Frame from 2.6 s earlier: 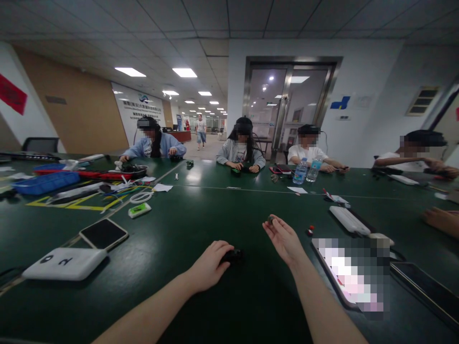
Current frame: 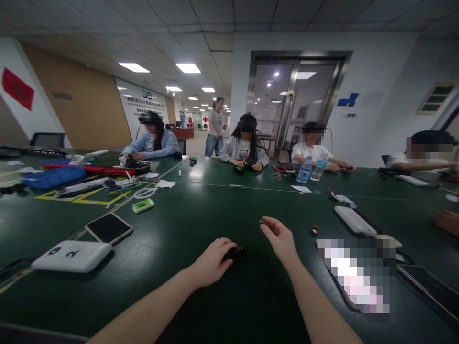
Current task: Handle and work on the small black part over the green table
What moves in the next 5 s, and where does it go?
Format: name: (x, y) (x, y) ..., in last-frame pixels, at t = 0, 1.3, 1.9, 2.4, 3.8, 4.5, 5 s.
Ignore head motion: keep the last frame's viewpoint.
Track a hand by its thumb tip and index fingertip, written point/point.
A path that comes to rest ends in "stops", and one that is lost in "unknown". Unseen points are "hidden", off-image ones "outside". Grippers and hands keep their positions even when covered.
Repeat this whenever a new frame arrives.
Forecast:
black plastic device: (235, 253) (232, 255) (159, 222) (158, 220) stops
tiny dark metallic part: (261, 222) (239, 256) hidden hidden hidden hidden hidden
left hand: (230, 262)/(238, 248) (230, 262)/(240, 249) (160, 221)/(162, 216) (155, 222)/(155, 215) (147, 223)/(148, 206) (148, 223)/(145, 210) (150, 224)/(146, 210)
right hand: (261, 226)/(262, 220) (239, 263)/(236, 257) (248, 245)/(245, 243) stops

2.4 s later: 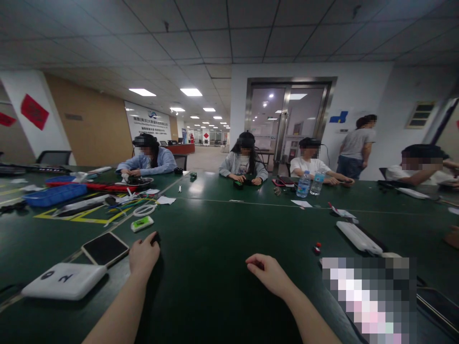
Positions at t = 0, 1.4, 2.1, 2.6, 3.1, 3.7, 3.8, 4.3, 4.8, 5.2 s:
left hand: (153, 241)/(154, 233) (145, 242)/(147, 224) (146, 243)/(144, 228) (148, 243)/(144, 228) (141, 235)/(140, 229) (140, 234)/(132, 223) (144, 239)/(136, 220) (140, 243)/(133, 232) (144, 242)/(136, 229) (144, 245)/(138, 230)

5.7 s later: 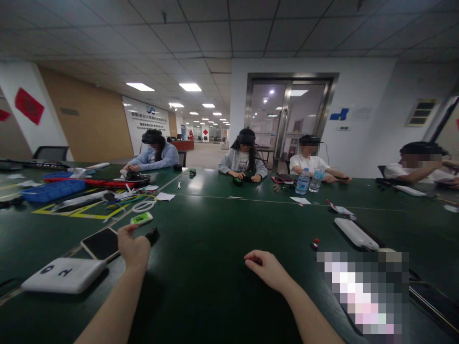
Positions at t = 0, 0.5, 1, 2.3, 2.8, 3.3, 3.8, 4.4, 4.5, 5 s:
black plastic device: (152, 236) (152, 236) (152, 236) (156, 234) (155, 236) (158, 235) (156, 238) (236, 267) (237, 268) (232, 267)
left hand: (140, 239)/(136, 228) (142, 239)/(140, 226) (143, 240)/(139, 227) (154, 236)/(153, 229) (156, 236)/(157, 230) (155, 236)/(155, 229) (156, 235)/(155, 232) (233, 278)/(242, 261) (235, 280)/(242, 261) (235, 279)/(238, 262)

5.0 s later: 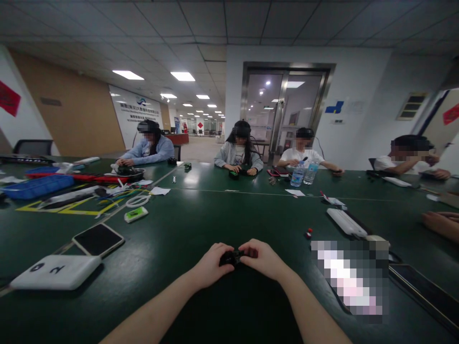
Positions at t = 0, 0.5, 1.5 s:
tiny dark metallic part: (238, 256) (260, 227) (254, 233)
right hand: (242, 259)/(238, 253) (259, 231)/(257, 228) (254, 236)/(253, 234)

